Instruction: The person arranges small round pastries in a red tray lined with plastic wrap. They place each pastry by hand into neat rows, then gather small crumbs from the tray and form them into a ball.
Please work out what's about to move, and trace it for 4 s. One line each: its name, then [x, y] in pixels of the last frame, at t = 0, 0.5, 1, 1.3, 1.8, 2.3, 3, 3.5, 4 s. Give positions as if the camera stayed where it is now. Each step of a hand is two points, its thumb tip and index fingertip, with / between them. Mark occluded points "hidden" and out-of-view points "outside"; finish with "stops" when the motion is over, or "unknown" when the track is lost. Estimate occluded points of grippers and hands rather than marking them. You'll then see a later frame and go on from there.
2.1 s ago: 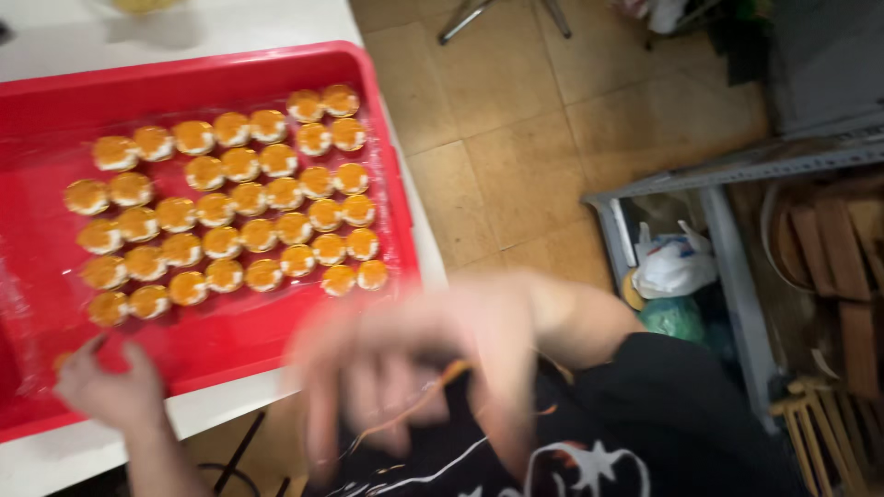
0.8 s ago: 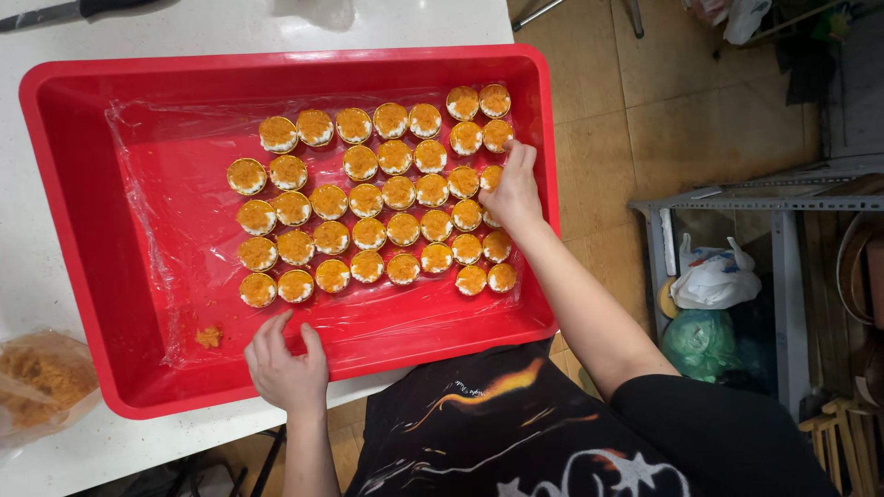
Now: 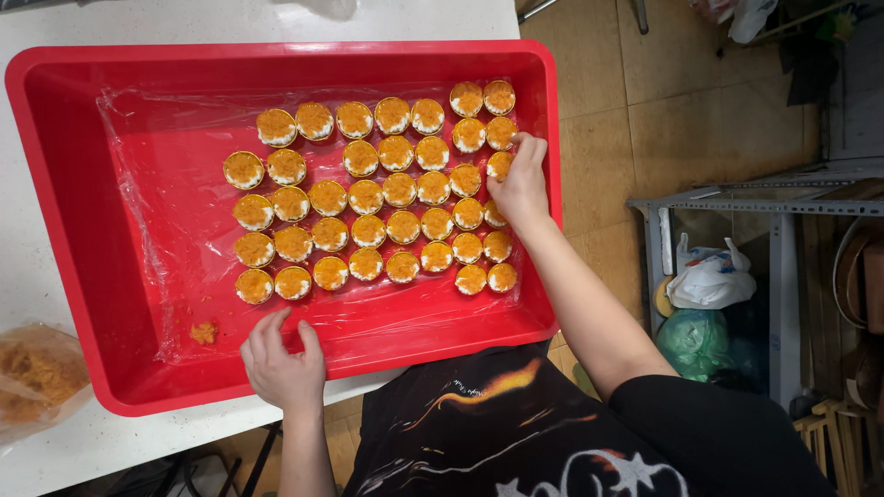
right hand: [491, 179]/[517, 139] [476, 194]/[497, 151] [456, 196]/[481, 142] [458, 195]/[481, 143] [458, 187]/[483, 141] [458, 232]/[482, 181] [461, 221]/[485, 180] [457, 220]/[483, 181] [483, 227]/[513, 185]

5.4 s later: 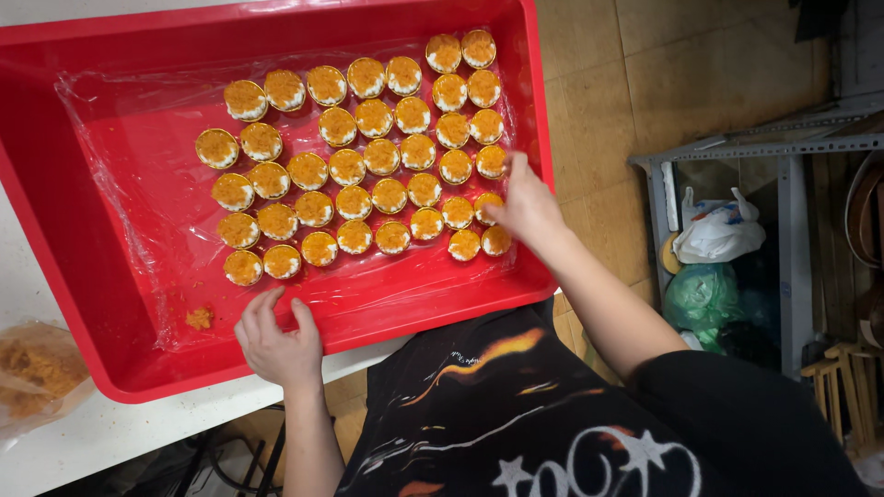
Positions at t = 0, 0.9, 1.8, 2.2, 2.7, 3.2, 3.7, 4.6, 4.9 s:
right hand: [485, 207]/[509, 158] [484, 212]/[507, 172] [452, 229]/[470, 188] [453, 223]/[470, 183] [454, 220]/[475, 180] [487, 258]/[507, 212] [491, 244]/[508, 214] [462, 262]/[471, 222] [464, 250]/[471, 218]

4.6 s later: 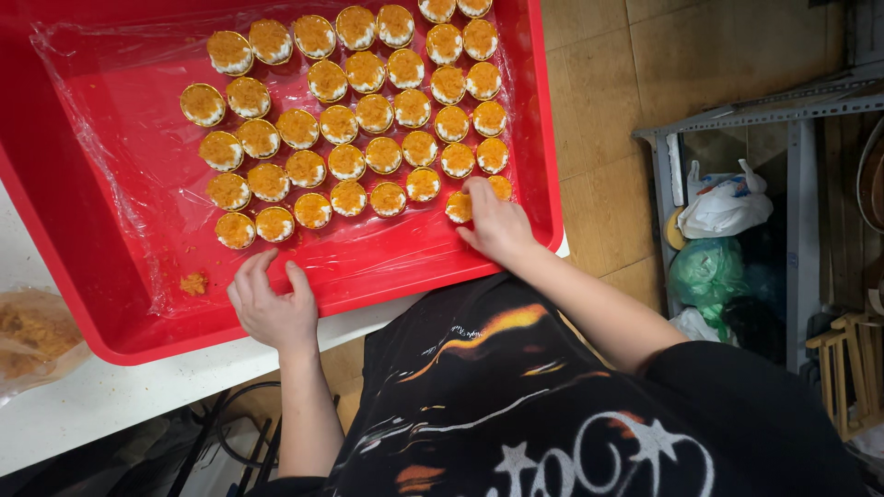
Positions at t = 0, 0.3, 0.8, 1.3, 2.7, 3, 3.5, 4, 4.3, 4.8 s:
red plastic tray: [265, 145] [265, 145] [265, 145] [265, 145] [265, 145] [265, 145] [345, 208] [332, 248] [354, 208] [341, 156]
round orange-topped pastry: [483, 80] [483, 80] [483, 80] [483, 80] [483, 80] [483, 80] [513, 160] [501, 257] [469, 300] [369, 294]
round orange-topped pastry: [447, 84] [447, 84] [447, 84] [447, 84] [447, 84] [447, 84] [479, 156] [475, 240] [454, 274] [373, 263]
round orange-topped pastry: [452, 123] [452, 123] [452, 123] [452, 123] [452, 123] [452, 123] [475, 190] [458, 270] [428, 292] [340, 259]
round orange-topped pastry: [489, 117] [489, 117] [489, 117] [489, 117] [489, 117] [489, 117] [510, 193] [488, 285] [445, 318] [336, 295]
round orange-topped pastry: [492, 155] [492, 155] [492, 155] [492, 155] [492, 155] [492, 155] [507, 224] [472, 312] [419, 335] [301, 293]
round orange-topped pastry: [457, 160] [457, 160] [457, 160] [457, 160] [457, 160] [457, 160] [473, 222] [444, 299] [402, 311] [306, 259]
round orange-topped pastry: [499, 188] [499, 188] [499, 188] [499, 188] [499, 188] [499, 188] [503, 257] [460, 348] [395, 363] [264, 299]
round orange-topped pastry: [460, 207] [461, 203] [461, 194] [463, 190] [463, 190] [463, 190] [470, 250] [430, 328] [377, 331] [269, 260]
round orange-topped pastry: [395, 25] [395, 25] [395, 25] [395, 25] [395, 25] [395, 25] [442, 96] [467, 181] [478, 222] [428, 231]
round orange-topped pastry: [405, 68] [405, 68] [405, 68] [405, 68] [405, 68] [405, 68] [443, 136] [453, 213] [452, 241] [395, 232]
round orange-topped pastry: [412, 108] [412, 108] [412, 108] [412, 108] [412, 108] [412, 108] [442, 170] [437, 239] [426, 256] [361, 227]
round orange-topped pastry: [420, 148] [420, 148] [420, 148] [420, 148] [420, 148] [420, 148] [441, 205] [422, 274] [399, 277] [325, 227]
round orange-topped pastry: [423, 184] [423, 184] [423, 184] [423, 184] [423, 184] [423, 184] [436, 239] [407, 304] [371, 296] [289, 224]
round orange-topped pastry: [356, 28] [356, 28] [356, 28] [356, 28] [356, 28] [356, 28] [406, 93] [439, 166] [465, 200] [434, 205]
round orange-topped pastry: [365, 72] [365, 72] [365, 72] [365, 72] [365, 72] [365, 72] [405, 130] [424, 196] [437, 214] [400, 198]
left hand: [289, 265]/[274, 253] [291, 265]/[275, 253] [289, 260]/[274, 249] [277, 242]/[265, 235] [333, 252]/[323, 237] [341, 244]/[328, 228] [360, 279]/[297, 293] [323, 318]/[249, 306] [272, 288]/[211, 235] [215, 238]/[148, 220]
right hand: [461, 232]/[469, 190] [463, 220]/[469, 187] [460, 214]/[472, 175] [476, 223]/[489, 201] [505, 186]/[513, 189] [509, 189]/[518, 187] [483, 269]/[487, 261] [545, 182]/[556, 158] [519, 204]/[521, 177] [463, 253]/[463, 243]

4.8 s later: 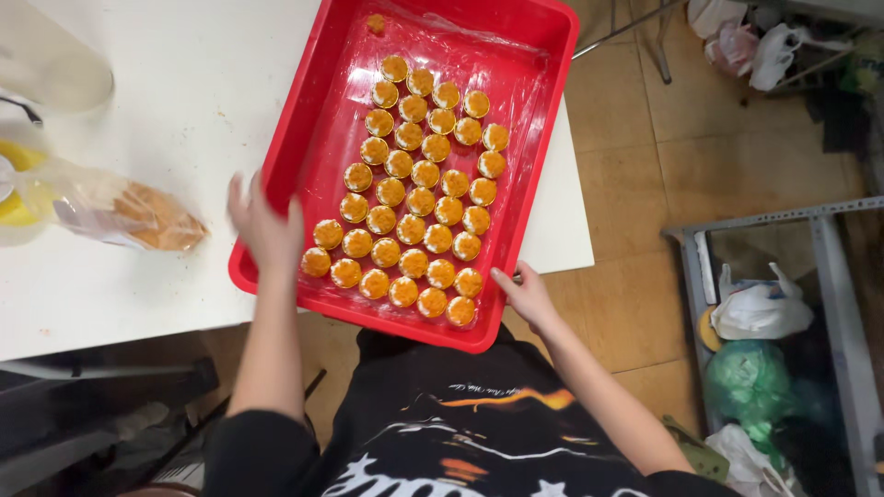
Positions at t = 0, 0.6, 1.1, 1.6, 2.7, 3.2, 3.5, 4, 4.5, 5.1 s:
red plastic tray: [412, 155] [372, 167] [430, 166] [435, 150] stops
round orange-topped pastry: [403, 291] [307, 296] [310, 243] [305, 213] stops
round orange-topped pastry: [413, 264] [331, 272] [340, 234] [335, 207] stops
round orange-topped pastry: [385, 253] [308, 249] [335, 205] [332, 177] stops
round orange-topped pastry: [374, 284] [282, 275] [301, 213] [296, 182] stops
round orange-topped pastry: [345, 273] [259, 251] [293, 183] [294, 153] stops
round orange-topped pastry: [358, 244] [285, 227] [324, 175] [324, 148] stops
round orange-topped pastry: [316, 262] [234, 227] [284, 151] hidden hidden hidden hidden [298, 126] stops
round orange-topped pastry: [329, 235] [258, 207] [315, 146] hidden hidden hidden [325, 122] stops
round orange-topped pastry: [467, 246] [393, 283] [395, 273] [399, 251] [393, 259] [382, 264] stops
round orange-topped pastry: [438, 239] [368, 263] [384, 243] [388, 218] [388, 218] [388, 218] [387, 222] [387, 225] [386, 234] [379, 234]
round orange-topped pastry: [410, 229] [346, 243] [378, 215] [385, 190] stops
round orange-topped pastry: [381, 220] [320, 218] [364, 184] [368, 158] stops
round orange-topped pastry: [354, 208] [297, 194] [354, 154] [359, 130] stops
round orange-topped pastry: [477, 220] [413, 259] [416, 264] [415, 248] stops
round orange-topped pastry: [449, 210] [386, 234] [400, 233] [391, 211] stops
left hand: [296, 200]/[256, 169] [249, 297]/[217, 267] [273, 197]/[257, 160] [304, 232]/[270, 203] [310, 230]/[266, 204] [307, 233]/[264, 207] stops
right hand: [495, 273]/[496, 269] [433, 347]/[433, 349] [424, 283]/[430, 263] [409, 273]/[408, 235] [417, 267]/[390, 244] [423, 271]/[391, 233] [414, 241]/[381, 209] [411, 226]/[377, 209] [408, 236]/[377, 219] [412, 216]/[379, 181]

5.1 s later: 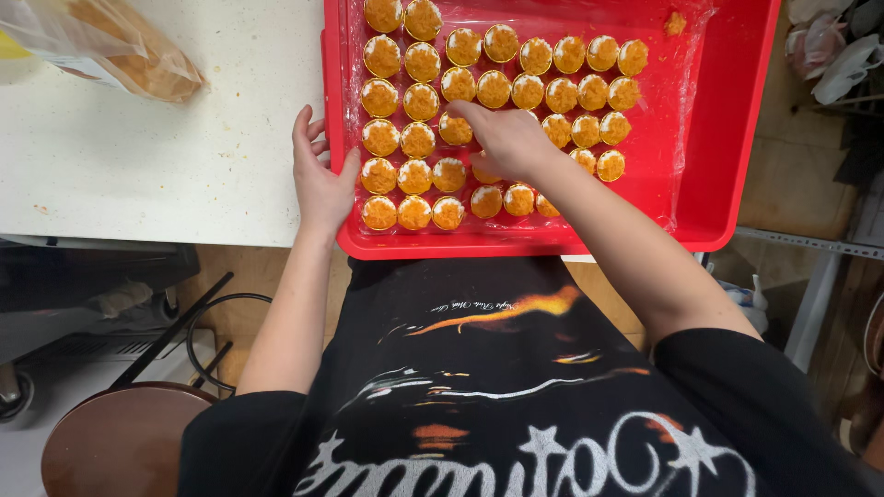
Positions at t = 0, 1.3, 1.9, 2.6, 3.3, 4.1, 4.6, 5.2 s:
round orange-topped pastry: [457, 84] [457, 84] [451, 92] [450, 102] [453, 94] stops
left hand: [357, 151]/[307, 108] [356, 154]/[305, 110] [356, 157]/[306, 113] [354, 158]/[304, 115] [354, 163]/[305, 121] [355, 163]/[306, 121] [351, 160]/[303, 117] [335, 152]/[291, 107]
right hand: [478, 162]/[452, 111] [475, 136]/[454, 86] [467, 115]/[437, 61] [465, 127]/[440, 81] [468, 83]/[447, 6] [464, 89]/[442, 21] [483, 74]/[457, 10] [487, 219]/[479, 172]

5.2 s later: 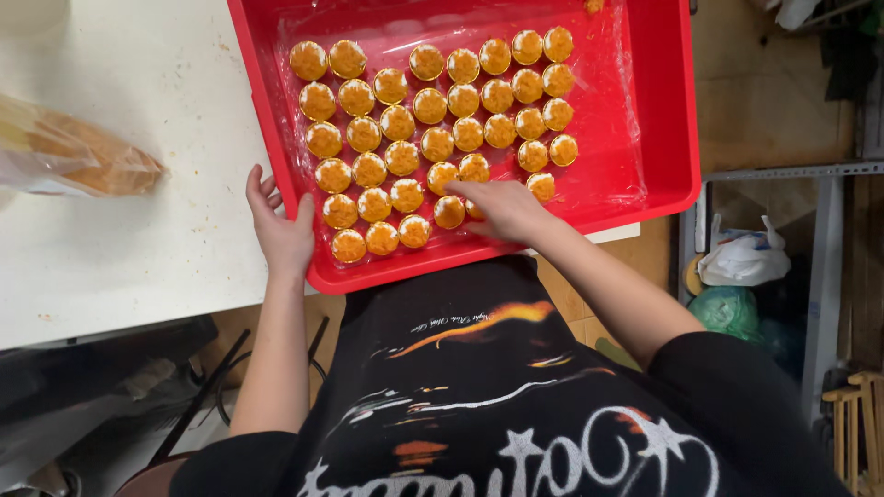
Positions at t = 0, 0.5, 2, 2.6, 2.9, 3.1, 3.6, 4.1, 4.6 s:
right hand: [469, 229]/[450, 186] [460, 207]/[426, 192] [446, 198]/[449, 144] [448, 196]/[444, 148] [441, 200]/[427, 152] [446, 200]/[424, 157] [454, 194]/[421, 160] [457, 193]/[434, 144] [468, 198]/[470, 190]

